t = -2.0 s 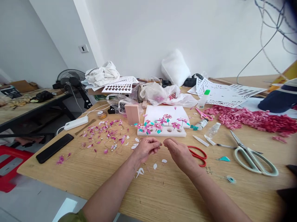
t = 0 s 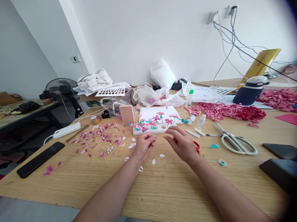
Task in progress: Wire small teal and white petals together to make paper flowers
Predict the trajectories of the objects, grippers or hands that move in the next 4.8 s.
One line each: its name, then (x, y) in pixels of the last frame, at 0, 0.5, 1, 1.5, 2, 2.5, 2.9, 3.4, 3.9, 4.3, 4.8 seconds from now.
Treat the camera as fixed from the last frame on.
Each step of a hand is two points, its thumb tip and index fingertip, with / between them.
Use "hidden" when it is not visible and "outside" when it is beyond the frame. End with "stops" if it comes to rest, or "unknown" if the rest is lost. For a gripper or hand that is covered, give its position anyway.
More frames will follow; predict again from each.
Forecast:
left hand: (157, 136)/(156, 140) (158, 138)/(158, 141) (160, 139)/(159, 143) (161, 139)/(160, 143) (161, 140)/(162, 144) (157, 137)/(157, 140) (159, 139)/(158, 142) (161, 141)/(163, 145) (155, 134)/(160, 138) (153, 134)/(161, 141) (158, 137)/(160, 141)
right hand: (166, 136)/(164, 134) (167, 140)/(162, 142) (165, 138)/(162, 141) (164, 136)/(163, 139) (166, 136)/(167, 140) (165, 141)/(158, 139) (166, 142)/(161, 143) (166, 136)/(166, 141) stops

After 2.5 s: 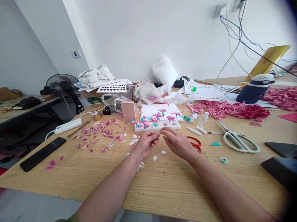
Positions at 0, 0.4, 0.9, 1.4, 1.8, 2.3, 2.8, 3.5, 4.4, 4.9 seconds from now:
left hand: (159, 134)/(159, 137) (161, 136)/(160, 139) (163, 137)/(164, 141) (157, 131)/(162, 135) (155, 130)/(163, 137) (160, 134)/(162, 138) (157, 132)/(163, 136) (161, 136)/(161, 138) (164, 138)/(165, 140) (161, 138)/(162, 139)
right hand: (166, 138)/(159, 135) (168, 139)/(163, 140) (168, 133)/(168, 138) (167, 134)/(167, 138) (168, 135)/(168, 138) (168, 134)/(168, 137) (167, 134)/(168, 139) (172, 130)/(172, 132) (168, 135)/(168, 139) (167, 138)/(161, 138)

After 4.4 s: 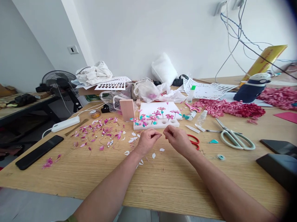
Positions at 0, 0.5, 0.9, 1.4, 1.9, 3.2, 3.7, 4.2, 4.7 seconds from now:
right hand: (167, 133)/(166, 137) (166, 136)/(160, 136) (169, 138)/(163, 140) (168, 134)/(166, 136) (167, 134)/(166, 136) (169, 130)/(168, 134) (165, 138)/(161, 140) (167, 133)/(166, 136) (165, 133)/(165, 136)

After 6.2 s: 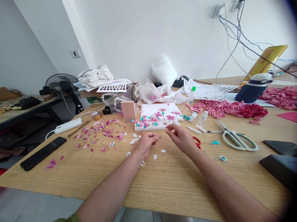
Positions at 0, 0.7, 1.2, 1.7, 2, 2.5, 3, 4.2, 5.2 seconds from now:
right hand: (168, 132)/(166, 131) (166, 138)/(164, 141) (166, 136)/(165, 139) (169, 132)/(165, 132) (166, 139)/(160, 140) (168, 134)/(168, 138) (166, 139)/(161, 139) (167, 138)/(162, 142) (167, 134)/(166, 137)

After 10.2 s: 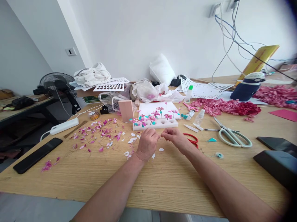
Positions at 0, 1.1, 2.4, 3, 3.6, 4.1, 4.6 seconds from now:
thin wire stem with teal petals: (160, 135) (155, 141) (160, 137) (158, 137) (161, 135) (160, 135) (159, 132)
left hand: (160, 136)/(161, 140) (161, 139)/(160, 140) (159, 138)/(159, 141) (160, 137)/(158, 138) (159, 136)/(161, 142) (159, 136)/(162, 139) (158, 131)/(160, 132)
right hand: (162, 133)/(166, 139) (163, 136)/(161, 139) (162, 135)/(164, 138) (164, 136)/(158, 134) (163, 134)/(166, 139) (163, 133)/(165, 137) (165, 132)/(166, 136)

